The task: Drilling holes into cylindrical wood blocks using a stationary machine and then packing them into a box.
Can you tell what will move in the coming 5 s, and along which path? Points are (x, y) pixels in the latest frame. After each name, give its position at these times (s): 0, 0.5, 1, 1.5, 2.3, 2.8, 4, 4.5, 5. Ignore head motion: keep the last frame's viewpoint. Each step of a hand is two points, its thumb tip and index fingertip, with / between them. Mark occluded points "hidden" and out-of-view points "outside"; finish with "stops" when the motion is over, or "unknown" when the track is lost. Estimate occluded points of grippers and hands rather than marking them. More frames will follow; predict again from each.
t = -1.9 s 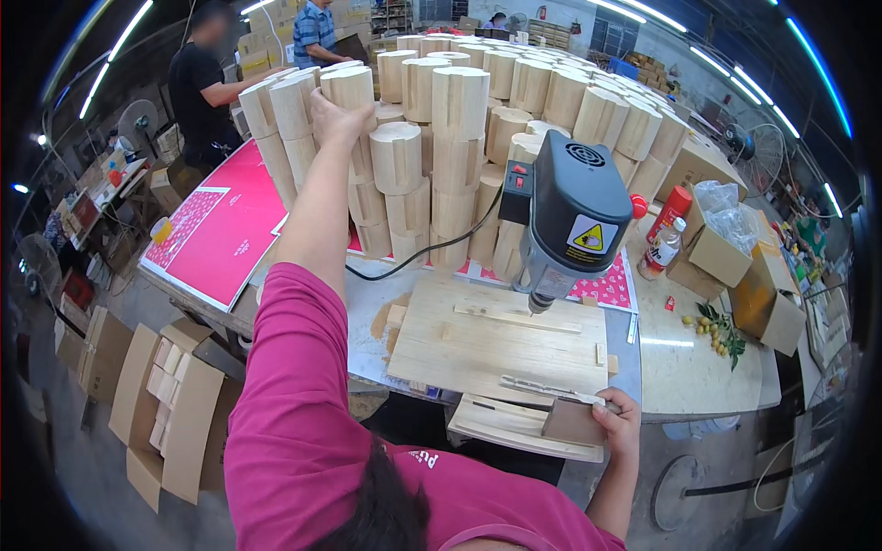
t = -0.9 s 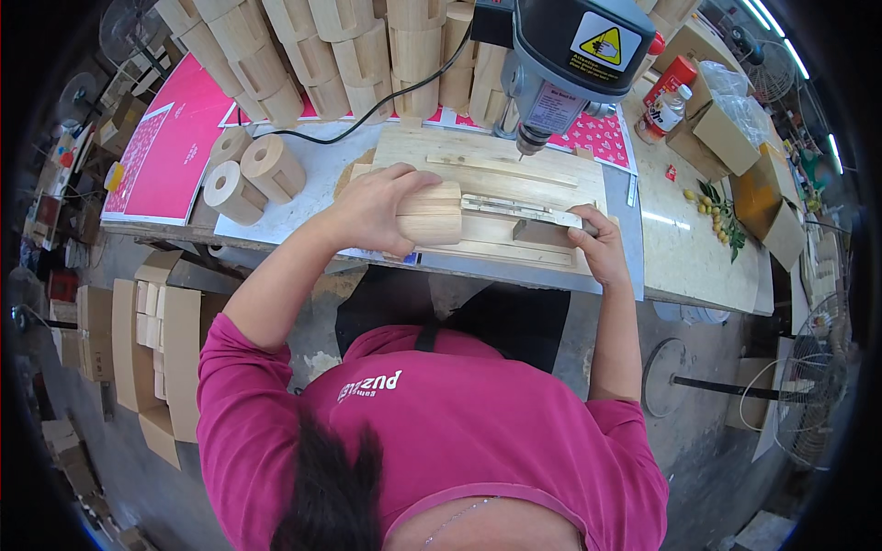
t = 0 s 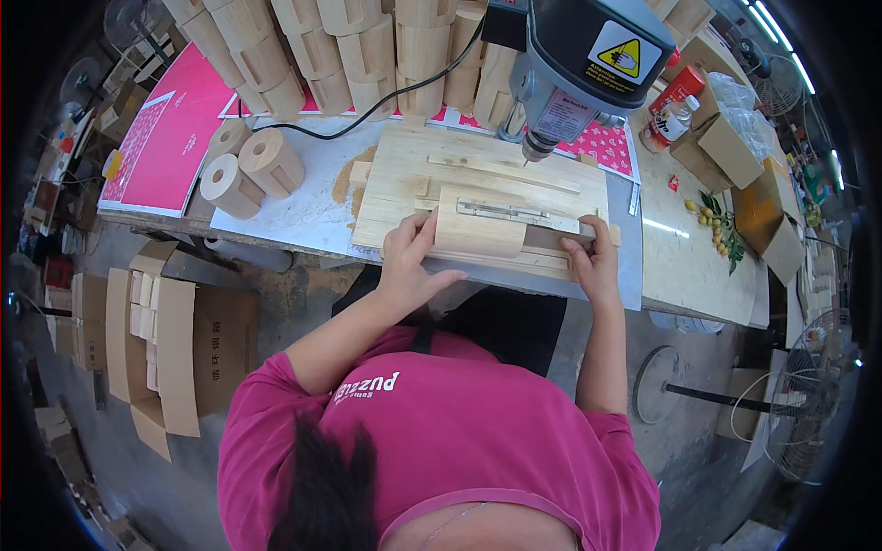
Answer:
grooved wooden cylinder block: (480, 225) (497, 187) (492, 184) (488, 182) (495, 190) (517, 189) (517, 192) (403, 212) (431, 238)
wooden drilling jig with metal guide: (515, 241) (525, 204) (525, 199) (522, 197) (528, 204) (548, 204) (550, 208) (528, 264) (521, 270)
drill press lever with red knob: (671, 59) (671, 59) (671, 59) (666, 125) (672, 122) (670, 130) (674, 60) stops
left hand: (460, 275)/(440, 215) (464, 224)/(456, 173) (459, 219)/(457, 183) (456, 217)/(456, 186) (465, 221)/(463, 192) (484, 220)/(485, 185) (491, 219)/(487, 195) (381, 200)/(376, 204) (407, 199)/(407, 222)
right hand: (561, 241)/(577, 221) (575, 203)/(590, 193) (629, 154)/(631, 139) (666, 101)/(662, 114) (661, 96)/(659, 116) (665, 108)/(662, 131) (604, 165)/(614, 143) (598, 261)/(595, 247) (589, 281)/(590, 262)

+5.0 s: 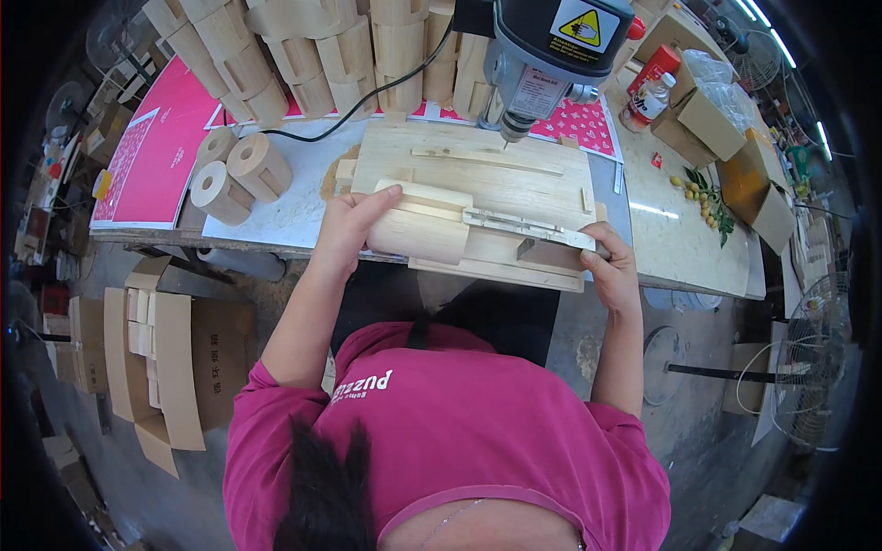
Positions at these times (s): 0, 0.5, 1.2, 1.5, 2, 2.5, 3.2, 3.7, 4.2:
grooved wooden cylinder block: (418, 223) (490, 192) (479, 168) (477, 169) (479, 167) (508, 170) (506, 171) (507, 172) (458, 207)
wooden drilling jig with metal guide: (510, 249) (518, 212) (511, 183) (508, 183) (510, 181) (534, 186) (532, 185) (534, 185) (522, 239)
drill press lever with red knob: (634, 30) (634, 30) (634, 30) (638, 60) (584, 152) (639, 38) (583, 153) (638, 30) (638, 32)
left hand: (392, 187)/(394, 211) (456, 218)/(448, 189) (447, 207)/(445, 169) (445, 206)/(442, 171) (445, 205)/(443, 172) (474, 205)/(468, 176) (472, 207)/(467, 175) (480, 204)/(471, 176) (425, 232)/(422, 210)
right hand: (578, 253)/(577, 236) (565, 211)/(569, 194) (616, 96)/(638, 70) (632, 38)/(628, 37) (570, 162)/(566, 160) (625, 2)/(625, 11) (578, 164)/(567, 158) (632, 16)/(624, 13) (584, 225)/(585, 211)

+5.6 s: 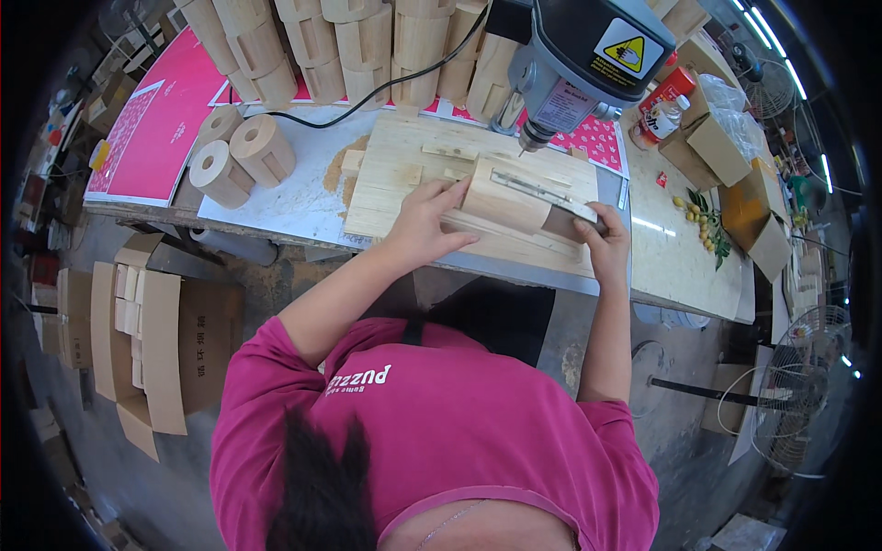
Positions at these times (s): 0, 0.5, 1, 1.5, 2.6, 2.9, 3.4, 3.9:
grooved wooden cylinder block: (507, 196) (489, 171) (486, 172) (487, 172) (515, 177) (515, 178) (514, 178) (431, 208)
wooden drilling jig with metal guide: (528, 218) (516, 187) (515, 190) (517, 190) (538, 193) (538, 193) (538, 195) (527, 264)
drill press lever with red knob: (670, 59) (670, 59) (671, 60) (601, 172) (609, 172) (612, 172) (667, 59) (667, 59)
left hand: (473, 236)/(467, 183) (451, 206)/(446, 164) (451, 210)/(450, 170) (451, 208)/(451, 171) (479, 213)/(475, 179) (478, 212)/(474, 177) (480, 211)/(474, 180) (399, 222)/(396, 205)
right hand: (575, 223)/(581, 209) (552, 189)/(565, 169) (665, 43)/(647, 47) (590, 182)/(586, 174) (602, 181)/(596, 170) (607, 175)/(602, 167) (644, 88)/(634, 71) (583, 254)/(585, 241)

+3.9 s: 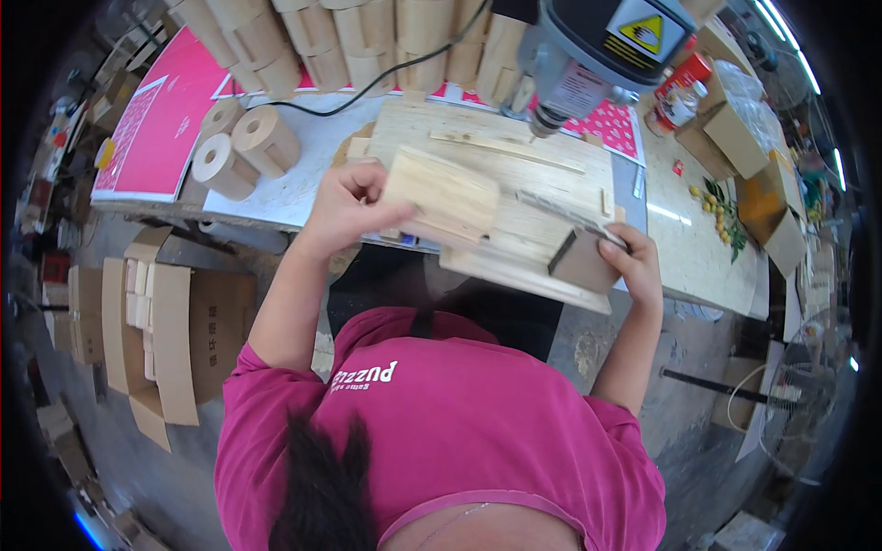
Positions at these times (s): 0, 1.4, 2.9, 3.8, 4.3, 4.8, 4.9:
grooved wooden cylinder block: (440, 198) (261, 180) (245, 163) stops
grooved wooden cylinder block: hidden outside outside (432, 202) (497, 200) (499, 161) (499, 160)
wooden drilling jig with metal guide: (540, 255) (499, 285) (531, 289) (518, 223) (526, 218) (527, 179) (528, 177)
left hand: (407, 212)/(404, 195) (275, 191)/(253, 181) outside (411, 229)/(448, 166) (458, 239)/(442, 173) (467, 198)/(462, 151) (461, 196)/(458, 152)
right hand: (598, 246)/(600, 232) (559, 279)/(567, 268) (582, 303)/(593, 288) (562, 225)/(565, 207) (577, 229)/(604, 202) (574, 185)/(594, 176) (573, 185)/(591, 177)

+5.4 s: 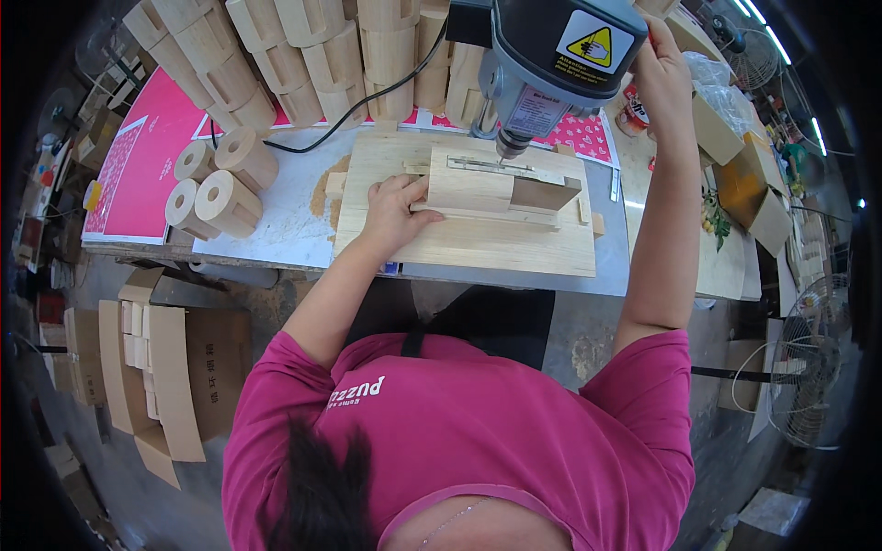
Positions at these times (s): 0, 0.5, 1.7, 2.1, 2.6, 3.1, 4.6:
grooved wooden cylinder block: (470, 180) (470, 180) (497, 182) (491, 186) (496, 184) (384, 195) (478, 223)
wooden drilling jig with metal guide: (503, 194) (502, 195) (523, 194) (518, 196) (524, 196) (532, 239) (506, 238)
drill press lever with red knob: (649, 39) (584, 167) (584, 170) (634, 141) (641, 40) stops
left hand: (439, 218)/(435, 189) (435, 218)/(431, 187) (464, 219)/(459, 183) (461, 222)/(458, 187) (475, 215)/(467, 188) (357, 177)/(364, 185) (447, 190)/(448, 209)
right hand: (639, 29)/(629, 21) (575, 179)/(571, 169) (573, 180)/(570, 168) (619, 123)/(619, 118) (575, 165)/(585, 135) (597, 245)/(599, 233) (554, 236)/(557, 222)

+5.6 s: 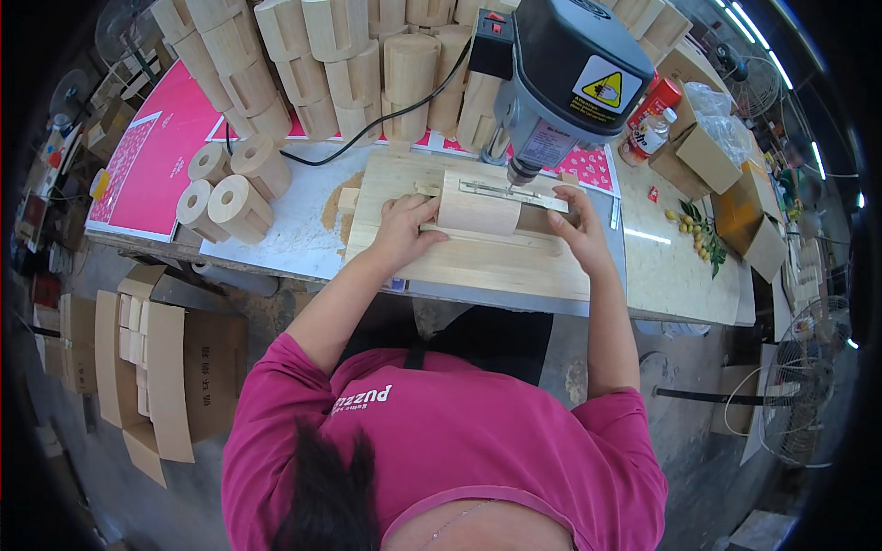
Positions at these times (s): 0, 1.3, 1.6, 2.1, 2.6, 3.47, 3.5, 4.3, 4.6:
grooved wooden cylinder block: (480, 205) (476, 204) (475, 207) (504, 208) (504, 209) (499, 213) (496, 217) (458, 267) (462, 269)
wooden drilling jig with metal guide: (504, 219) (507, 218) (505, 220) (531, 221) (530, 223) (524, 225) (523, 229) (493, 297) (493, 302)
drill press lever with red knob: (652, 83) (588, 192) (623, 192) (668, 98) (586, 203) (645, 76) stops
left hand: (442, 240)/(446, 201) (439, 239)/(441, 204) (442, 242)/(443, 207) (468, 238)/(471, 203) (468, 243)/(466, 204) (472, 240)/(468, 217) (468, 245)/(464, 222) (437, 295)/(421, 221) (435, 288)/(430, 219)
right hand: (549, 217)/(557, 190) (577, 209)/(583, 185) (615, 180)/(614, 180) (647, 78)/(639, 94) (570, 210)/(570, 198) (566, 221)/(572, 207) (567, 229)/(572, 214) (539, 277)/(541, 264) (531, 286)/(538, 281)

